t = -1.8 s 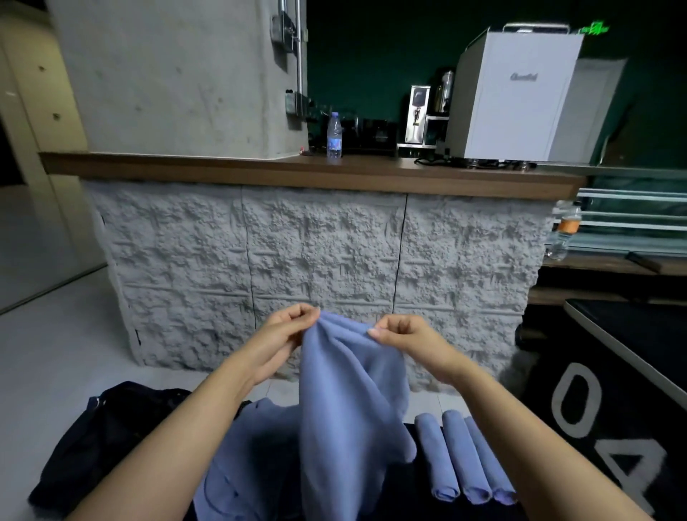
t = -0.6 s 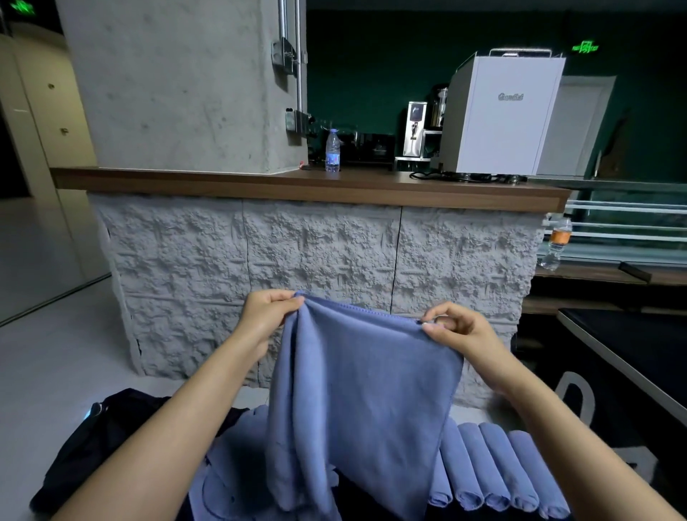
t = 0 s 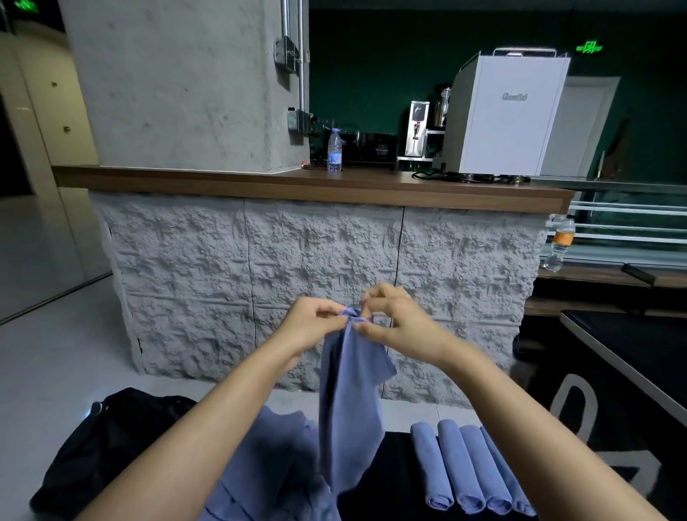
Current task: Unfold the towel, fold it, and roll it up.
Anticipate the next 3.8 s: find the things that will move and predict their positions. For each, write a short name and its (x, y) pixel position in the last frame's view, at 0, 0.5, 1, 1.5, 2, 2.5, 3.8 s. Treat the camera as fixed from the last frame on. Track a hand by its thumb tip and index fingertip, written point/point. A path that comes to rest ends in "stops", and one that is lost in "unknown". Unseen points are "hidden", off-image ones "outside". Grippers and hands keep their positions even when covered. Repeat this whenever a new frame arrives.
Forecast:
blue towel: (352, 400) (362, 396) (338, 392) (339, 411) (342, 387) (318, 367) (342, 396)
left hand: (349, 320)/(355, 313) (333, 370)/(322, 372) (289, 314)/(293, 312) (334, 326)/(345, 319) (311, 272)/(317, 270) (241, 296)/(254, 297) (344, 320)/(350, 312)
right hand: (353, 331)/(362, 334) (398, 305)/(411, 312) (416, 316)/(420, 322) (339, 319)/(348, 321) (358, 383)/(372, 386) (424, 351)/(429, 355) (363, 350)/(363, 310)

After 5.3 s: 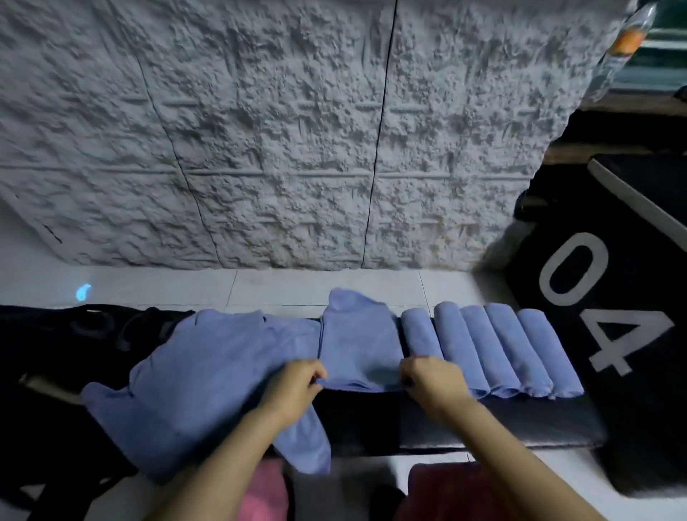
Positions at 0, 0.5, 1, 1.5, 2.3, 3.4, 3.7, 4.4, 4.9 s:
blue towel: (360, 346) (360, 358) (360, 359) (360, 356) (360, 354) (360, 369) (357, 385) (365, 384) (353, 380)
left hand: (315, 386)/(322, 387) (315, 386)/(316, 385) (328, 392)/(323, 384) (317, 379)/(318, 372) (319, 386)/(328, 370) (324, 388)/(324, 367) (321, 379)/(309, 375) (367, 383)/(362, 380) (327, 402)/(349, 393)
right hand: (413, 378)/(408, 379) (401, 390)/(403, 382) (400, 415)/(396, 405) (405, 392)/(397, 378) (399, 397)/(391, 387) (399, 400)/(391, 379) (399, 391)/(401, 378) (392, 418)/(391, 405) (385, 397)/(397, 390)

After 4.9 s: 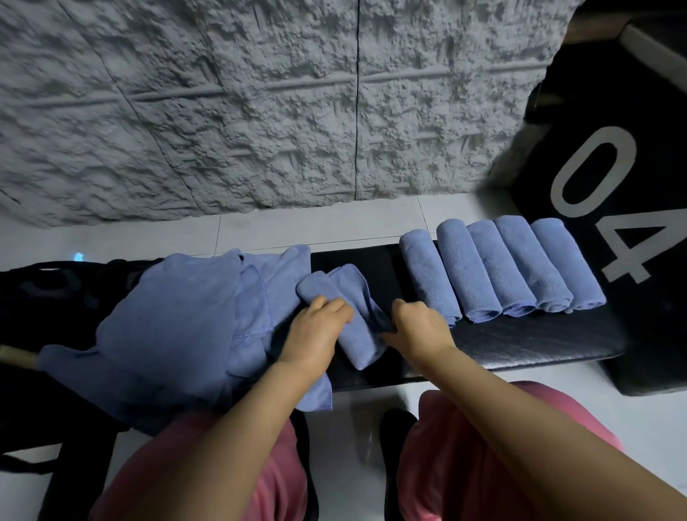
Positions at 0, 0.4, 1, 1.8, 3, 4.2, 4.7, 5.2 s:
blue towel: (349, 314) (344, 313) (348, 313) (391, 278) (396, 275) (425, 345) stops
blue towel: (170, 328) (170, 328) (170, 328) (170, 328) (175, 329) (195, 401) hidden hidden
left hand: (322, 339)/(345, 327) (323, 330)/(349, 318) (323, 329)/(349, 315) (389, 301)/(378, 266) (288, 285)/(274, 260) outside/(68, 10) unknown
right hand: (386, 327)/(399, 318) (391, 325)/(389, 324) (401, 310)/(393, 313) (400, 319)/(408, 304) (415, 296)/(404, 278) outside unknown

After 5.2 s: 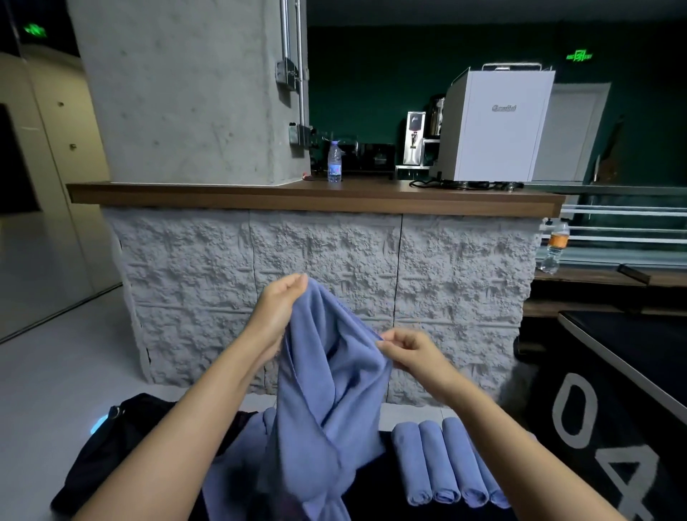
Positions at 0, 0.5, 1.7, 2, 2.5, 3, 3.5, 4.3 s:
blue towel: (325, 392) (332, 396) (343, 420) (356, 421) (354, 382) (321, 410) (361, 415) (315, 382)
left hand: (309, 275)/(319, 289) (340, 303)/(334, 327) (348, 329)/(354, 328) (323, 365)/(316, 367) (272, 343)/(273, 338) (335, 306)/(336, 304) (357, 317)/(354, 322) (246, 286)/(248, 288)
right hand: (374, 346)/(377, 352) (353, 335)/(356, 329) (347, 336)/(359, 340) (348, 327)/(361, 334) (421, 316)/(439, 327) (359, 308)/(347, 306) (348, 308)/(354, 293) (402, 362)/(415, 372)

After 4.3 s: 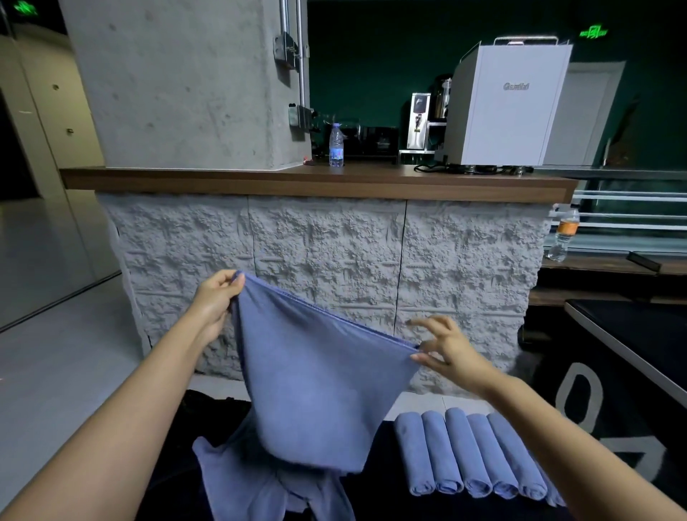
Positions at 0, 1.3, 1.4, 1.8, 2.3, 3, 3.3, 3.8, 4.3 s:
blue towel: (317, 376) (337, 387) (342, 385) (335, 403) (354, 371) (333, 382) (339, 381) (353, 383) (366, 378)
left hand: (244, 276)/(246, 277) (347, 300)/(350, 310) (348, 311)/(350, 310) (324, 323)/(328, 320) (321, 306)/(323, 302) (318, 318)/(323, 315) (321, 321)/(325, 319) (320, 324)/(323, 324) (333, 333)/(336, 329)
right hand: (408, 356)/(421, 365) (347, 306)/(346, 316) (355, 308)/(350, 311) (382, 355)/(386, 352) (383, 329)/(378, 323) (372, 374)/(376, 364) (367, 370)/(358, 371) (385, 345)/(400, 344) (399, 340)/(396, 338)

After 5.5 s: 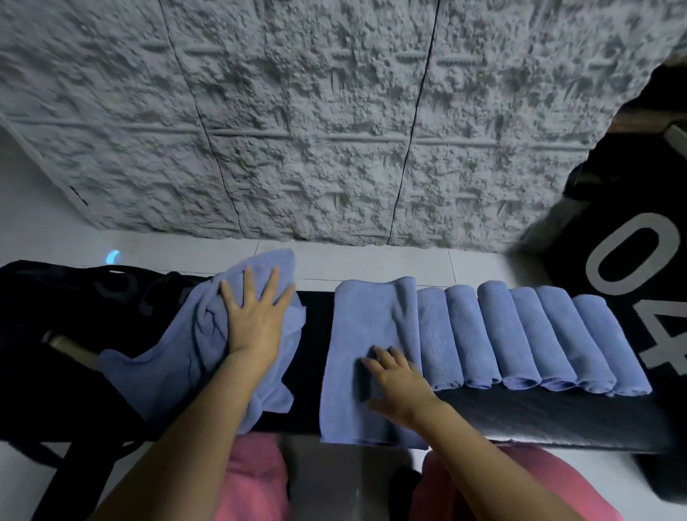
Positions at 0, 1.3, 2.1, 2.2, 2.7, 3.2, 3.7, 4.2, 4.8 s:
blue towel: (370, 360) (345, 357) (347, 354) (347, 349) (347, 346) (349, 339) (352, 343) (353, 335) (356, 351)
pile of loose blue towels: (220, 344) (212, 356) (214, 348) stops
left hand: (271, 319)/(292, 283) (253, 329)/(250, 306) (320, 439)/(318, 401) (315, 421)/(317, 399) (299, 403)/(303, 398) (304, 370)/(305, 367) (308, 381)/(309, 382) (311, 371)/(312, 346) (314, 372)/(316, 369)
right hand: (368, 396)/(362, 351) (382, 432)/(371, 401) (393, 398)/(385, 387) (393, 395)/(394, 383) (392, 408)/(387, 402) (399, 386)/(388, 376) (396, 400)/(389, 387) (397, 380)/(387, 352) (398, 389)/(393, 379)

